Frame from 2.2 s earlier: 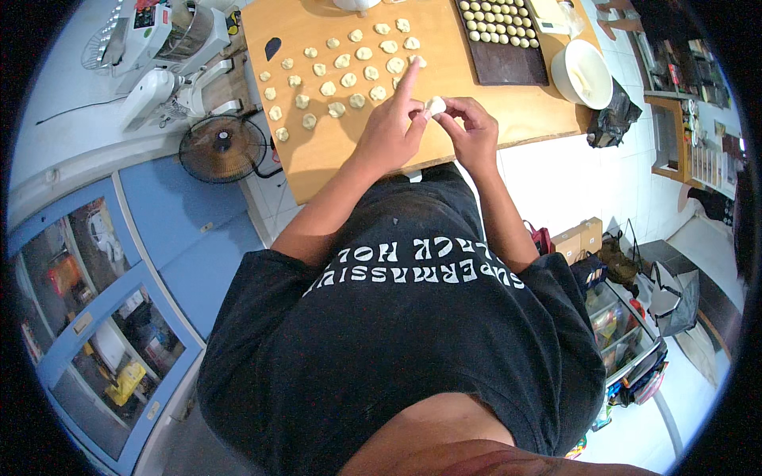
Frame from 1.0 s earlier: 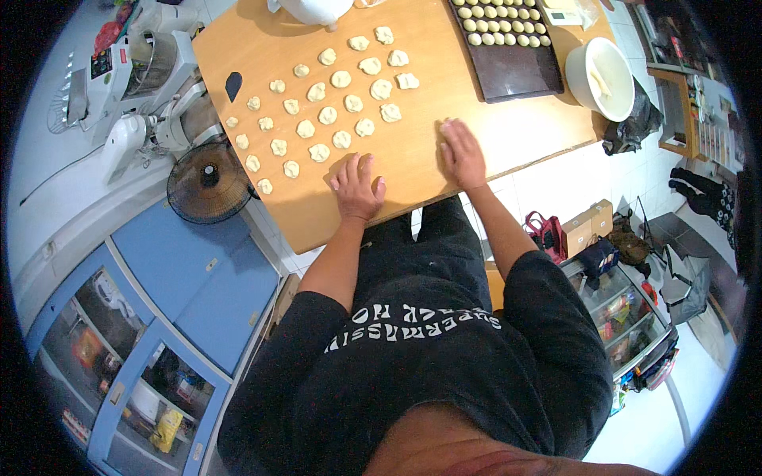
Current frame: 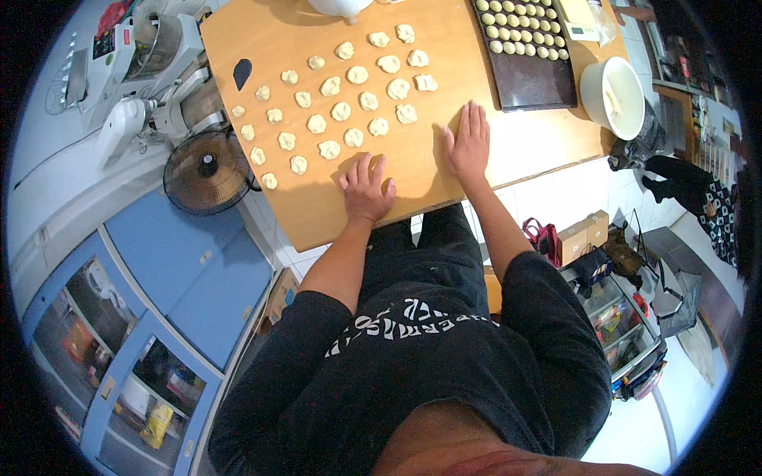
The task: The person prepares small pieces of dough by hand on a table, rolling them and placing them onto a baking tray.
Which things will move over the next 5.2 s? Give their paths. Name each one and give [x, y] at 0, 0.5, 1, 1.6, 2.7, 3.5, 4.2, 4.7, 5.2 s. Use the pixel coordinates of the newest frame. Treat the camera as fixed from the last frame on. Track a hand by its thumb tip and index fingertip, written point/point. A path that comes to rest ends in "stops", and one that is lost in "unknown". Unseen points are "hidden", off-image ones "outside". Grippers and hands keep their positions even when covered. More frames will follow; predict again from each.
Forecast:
right hand: [441, 133]/[463, 107] [443, 125]/[462, 103] [426, 150]/[446, 121] [453, 159]/[472, 132] [423, 144]/[443, 112] [446, 131]/[470, 107] [434, 170]/[447, 141] [438, 166]/[455, 139] [441, 160]/[459, 131]

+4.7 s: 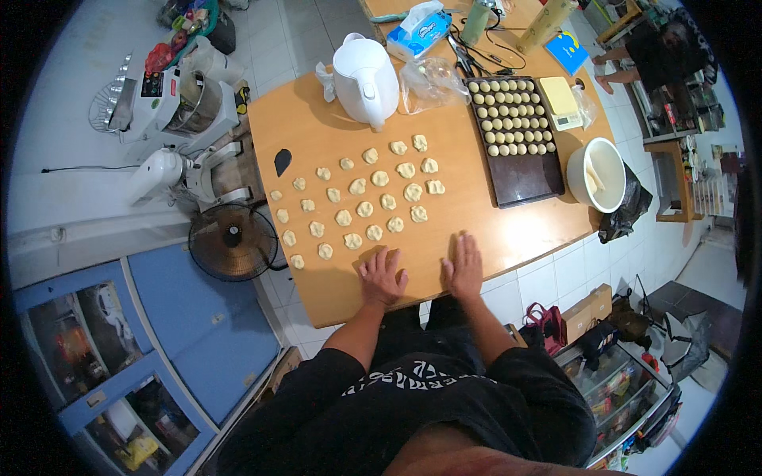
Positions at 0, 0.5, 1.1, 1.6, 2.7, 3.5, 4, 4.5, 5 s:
right hand: [445, 259]/[460, 235] [448, 253]/[463, 228] [441, 228]/[460, 205] [439, 240]/[456, 215] [460, 242]/[485, 226] [453, 254]/[469, 231] [453, 248]/[472, 226] [458, 229]/[474, 212] [455, 221]/[468, 203]

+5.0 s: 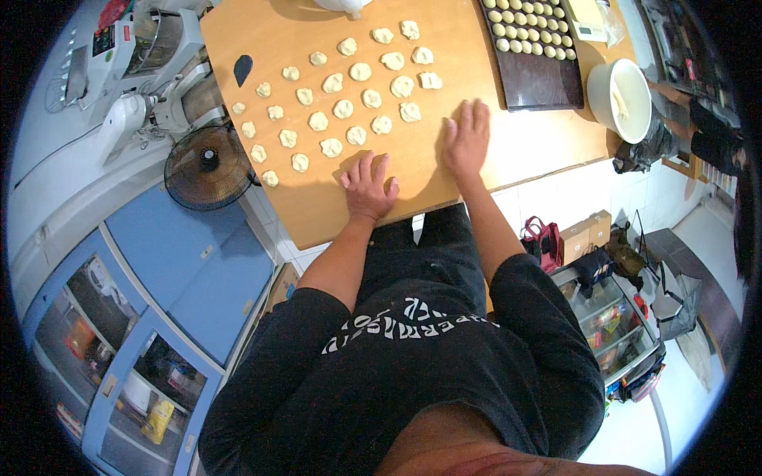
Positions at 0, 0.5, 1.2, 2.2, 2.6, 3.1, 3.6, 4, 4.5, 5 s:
small pale dough piece: hidden hidden hidden [588, 114] [563, 88] [570, 65] stops
left hand: [394, 182]/[384, 156] [395, 182]/[387, 156] [391, 179]/[382, 153] [419, 160]/[403, 147] [454, 144]/[441, 131] [440, 154]/[426, 142] [436, 155]/[424, 144] [436, 159]/[423, 147] [431, 170]/[418, 160] [392, 179]/[379, 170]
right hand: [453, 121]/[469, 102] [449, 122]/[470, 102] [450, 168]/[451, 146] [575, 108]/[565, 92] [547, 85]/[544, 81] [552, 71]/[560, 59] [556, 75]/[563, 68] [553, 74]/[558, 69] [548, 80]/[549, 75] [452, 128]/[448, 116]

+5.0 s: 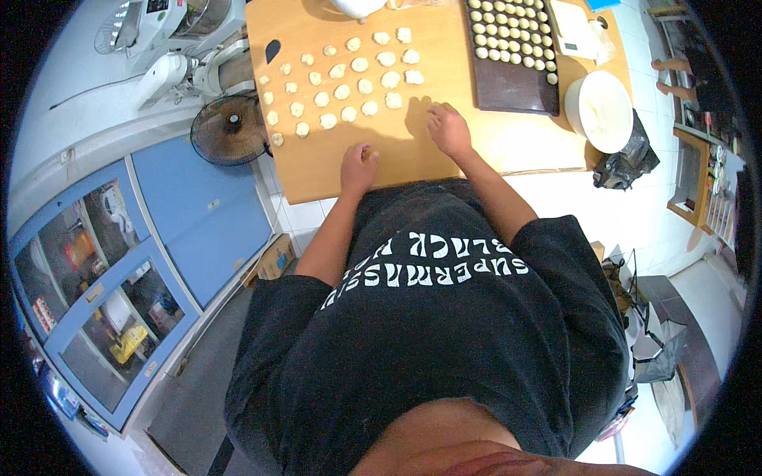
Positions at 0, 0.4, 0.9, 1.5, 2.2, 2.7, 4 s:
small pale dough piece: [393, 100] [387, 108] [379, 121] [355, 137] [319, 142] [310, 134] [335, 130]
left hand: [376, 155]/[368, 147] [332, 166]/[325, 159] [353, 135]/[354, 124] [354, 150]/[352, 131] [317, 141]/[303, 127] [314, 138]/[312, 122] [332, 131]/[328, 110]
right hand: [432, 119]/[431, 109] [399, 108]/[394, 98] [390, 115]/[387, 107] [363, 133]/[369, 117] [333, 144]/[331, 136] [320, 145]/[317, 135] [347, 153]/[336, 113]

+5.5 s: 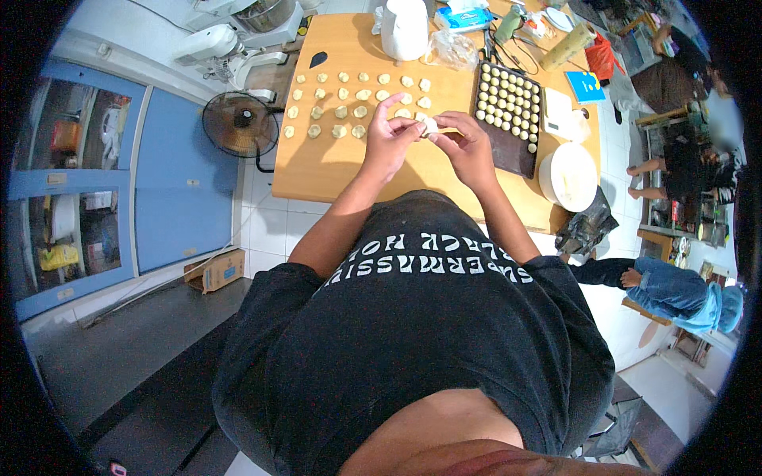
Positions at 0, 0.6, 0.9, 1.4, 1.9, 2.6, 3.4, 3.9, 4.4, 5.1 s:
small pale dough piece: [426, 126] [426, 127] [431, 133] [426, 146] [404, 147] [406, 165] [420, 163] [400, 162] [407, 161] [416, 161]
left hand: [421, 124]/[401, 97] [422, 128]/[422, 123] [422, 131]/[423, 128] [415, 144]/[392, 110] [391, 141]/[368, 103] [344, 148]/[338, 133] [343, 179]/[345, 155] stops
right hand: [433, 133]/[435, 121] [429, 135]/[428, 129] [432, 137]/[433, 128] [426, 153]/[431, 140] [407, 156]/[407, 147] [403, 164]/[411, 161] [399, 173]/[421, 161] [385, 178]/[396, 161] [385, 149]/[399, 137] [413, 160]/[436, 154]

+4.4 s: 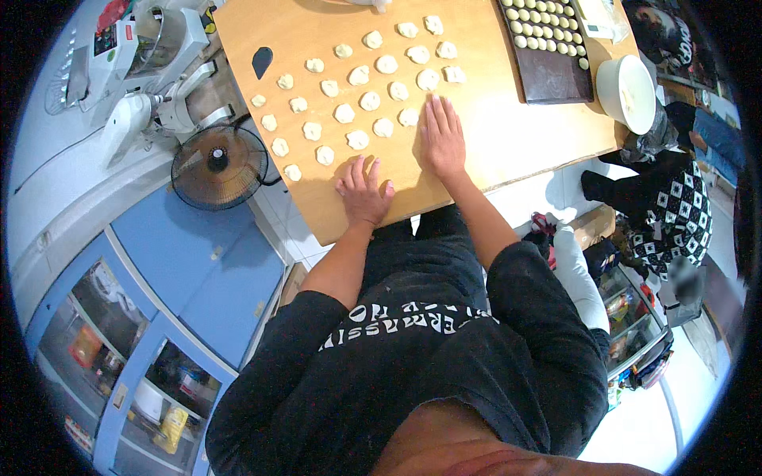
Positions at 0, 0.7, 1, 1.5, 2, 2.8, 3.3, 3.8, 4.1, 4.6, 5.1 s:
right hand: [421, 128]/[430, 104] [457, 123]/[480, 105] [430, 161]/[446, 137] [438, 137]/[467, 111] [441, 116]/[473, 94] [451, 120]/[480, 100] [464, 120]/[481, 101] [432, 118]/[450, 97] [453, 118]/[470, 97] [438, 126]/[455, 103] [430, 162]/[443, 133]

